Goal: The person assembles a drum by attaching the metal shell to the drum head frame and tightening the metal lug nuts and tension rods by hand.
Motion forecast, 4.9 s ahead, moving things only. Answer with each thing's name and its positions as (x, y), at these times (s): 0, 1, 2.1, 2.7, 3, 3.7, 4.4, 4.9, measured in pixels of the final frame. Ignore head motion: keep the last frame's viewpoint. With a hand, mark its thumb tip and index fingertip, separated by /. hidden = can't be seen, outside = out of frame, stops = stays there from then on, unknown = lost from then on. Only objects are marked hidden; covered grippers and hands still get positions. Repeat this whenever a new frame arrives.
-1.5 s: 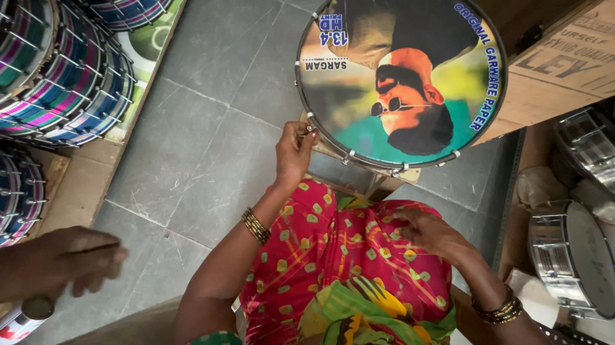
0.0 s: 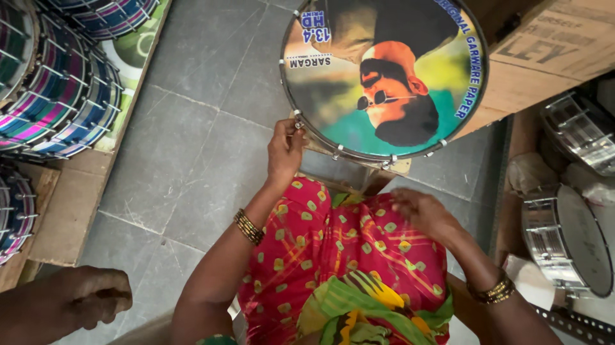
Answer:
steel drum with printed head: (384, 63) (388, 65) (424, 93) (396, 85) (419, 89) (428, 99) (382, 90) (419, 108)
hooked metal tension rod: hidden hidden (477, 65) (423, 28) (432, 17) (431, 45) (346, 94) (393, 150)
left hand: (300, 130)/(297, 124) (301, 65)/(313, 65) (318, 154)/(349, 150) (317, 151)/(361, 155) (281, 133)/(278, 117) (405, 78)/(397, 7) (320, 126)/(295, 71) (363, 173)/(344, 116)
right hand: (396, 208)/(392, 191) (431, 152)/(435, 151) (496, 87)/(506, 68) (444, 48)/(451, 27) (446, 46)/(466, 21) (467, 62)/(478, 30) (421, 147)/(416, 134) (401, 161)/(397, 159)

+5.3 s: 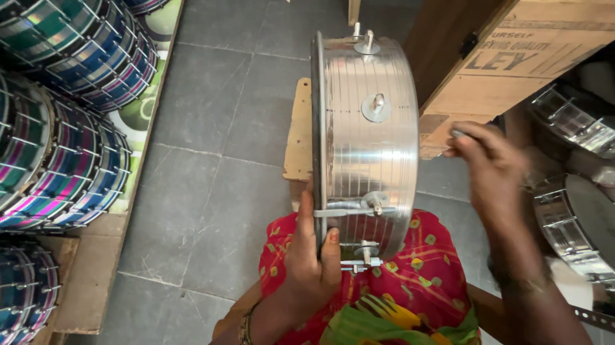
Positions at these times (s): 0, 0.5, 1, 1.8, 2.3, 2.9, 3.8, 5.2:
hooked metal tension rod: (351, 212) (361, 209) (362, 209) (361, 206) (356, 203) (360, 203) (357, 203) (362, 205)
small metal nut: (456, 133) (410, 204) (407, 208) (407, 206) (402, 202) (405, 204) (400, 202) (406, 207)
left hand: (332, 233)/(303, 194) (339, 229)/(311, 188) (339, 231)/(312, 188) (340, 230)/(311, 188) (335, 228)/(306, 185) (339, 229)/(312, 187) (336, 227)/(305, 184) (341, 230)/(313, 185)
right hand: (462, 142)/(457, 131) (407, 208)/(425, 198) (404, 213)/(416, 204) (399, 217)/(404, 195) (397, 209)/(399, 191) (397, 211)/(398, 195) (388, 210)/(399, 196) (401, 211)/(403, 196)

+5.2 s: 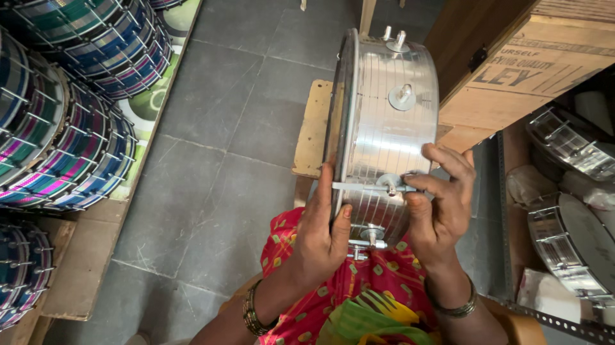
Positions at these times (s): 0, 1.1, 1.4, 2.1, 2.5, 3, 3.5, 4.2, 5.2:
steel drum with printed head: (382, 141) (382, 140) (383, 141) (389, 175) (388, 164) (381, 154) (382, 157) (379, 164) (372, 137)
hooked metal tension rod: (368, 188) (367, 187) (366, 193) (364, 243) (365, 208) (367, 195) (366, 202) (359, 199) (361, 183)
small metal nut: (410, 189) (405, 189) (407, 196) (407, 206) (408, 213) (405, 196) (400, 198) (393, 200) (395, 192)
left hand: (347, 211)/(323, 167) (344, 210)/(322, 167) (343, 214)/(320, 170) (350, 224)/(339, 178) (343, 227)/(328, 182) (344, 222)/(323, 175) (343, 223)/(322, 175) (337, 219)/(313, 175) (341, 206)/(323, 173)
right hand: (406, 191)/(408, 179) (412, 186)/(406, 180) (412, 192)/(409, 184) (421, 217)/(485, 164) (419, 201)/(487, 143) (413, 175)/(472, 117) (427, 181)/(463, 127) (394, 201)/(395, 195) (389, 200)/(406, 179)

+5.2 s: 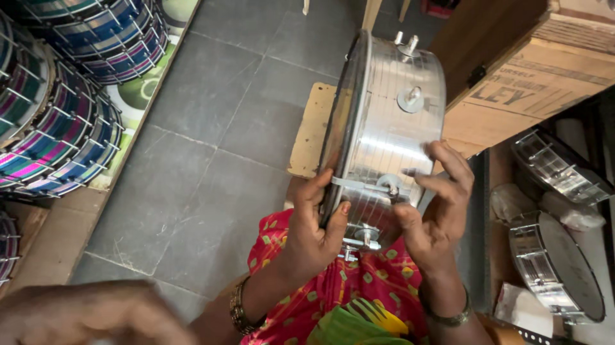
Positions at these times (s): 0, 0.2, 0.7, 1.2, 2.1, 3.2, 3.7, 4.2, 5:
steel drum with printed head: (382, 142) (382, 138) (387, 138) (386, 134) (385, 135) (383, 137) (383, 143) (367, 168) (313, 171)
hooked metal tension rod: (366, 187) (362, 185) (367, 190) (365, 184) (366, 187) (364, 185) (363, 184) (334, 231) hidden
small metal nut: (404, 197) (401, 190) (404, 193) (401, 189) (403, 191) (399, 189) (398, 188) (363, 232) hidden
left hand: (343, 209)/(329, 174) (339, 208)/(325, 174) (346, 212)/(331, 179) (343, 207)/(326, 176) (346, 208)/(330, 176) (345, 208)/(328, 173) (345, 204)/(328, 174) (345, 153)/(315, 105) (249, 182)/(234, 142)
right hand: (397, 205)/(414, 186) (393, 194)/(399, 180) (398, 200)/(413, 189) (399, 187)/(402, 182) (399, 200)/(410, 185) (396, 189)/(396, 182) (397, 190)/(395, 183) (356, 236)/(365, 224) (370, 202)/(350, 202)

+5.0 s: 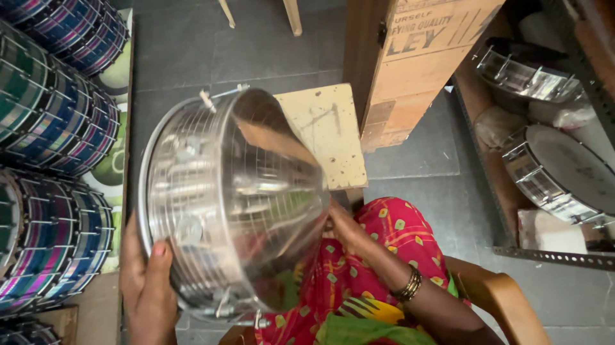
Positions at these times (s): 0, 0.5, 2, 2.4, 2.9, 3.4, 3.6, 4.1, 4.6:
steel drum with printed head: (234, 203) (241, 211) (280, 167) (282, 171) (275, 166) (259, 177) (266, 174) (262, 179) (265, 170)
hooked metal tension rod: hidden hidden hidden outside (374, 2) (211, 212) (208, 234) (220, 229) (218, 203)
left hand: (163, 244)/(144, 209) (178, 289)/(149, 240) (243, 228)/(220, 196) (245, 234)/(234, 197) (240, 222)/(220, 183) (237, 210)/(214, 171) (241, 204)/(224, 192) stops
right hand: (329, 197)/(316, 201) (334, 185)/(318, 188) outside outside outside (210, 182)/(183, 179) (197, 217)/(173, 210) (186, 221)/(176, 209) (217, 220)/(188, 204)

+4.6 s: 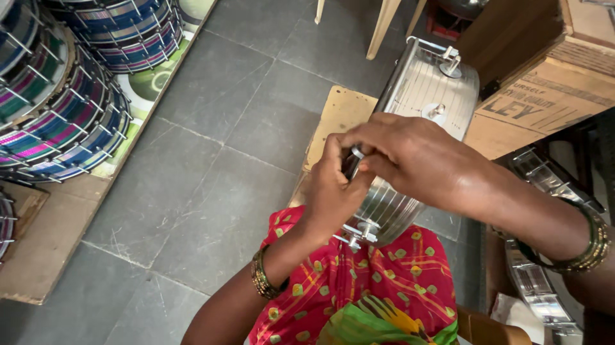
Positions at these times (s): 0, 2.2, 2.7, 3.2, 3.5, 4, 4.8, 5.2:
steel drum with printed head: (411, 144) (365, 150) (363, 155) (366, 151) (383, 144) (417, 147) (426, 145) (419, 145)
hooked metal tension rod: (358, 153) (323, 214) (321, 213) (318, 212) (344, 187) (393, 195) (402, 213) (395, 215)
small metal nut: hidden hidden hidden hidden outside (454, 203) (445, 219) (438, 219)
left hand: (369, 164)/(358, 146) (311, 193)/(286, 161) (299, 188)/(274, 159) (307, 184)/(282, 151) (333, 189)/(308, 154) (381, 200)/(355, 158) (390, 217)/(366, 175) (383, 218)/(357, 177)

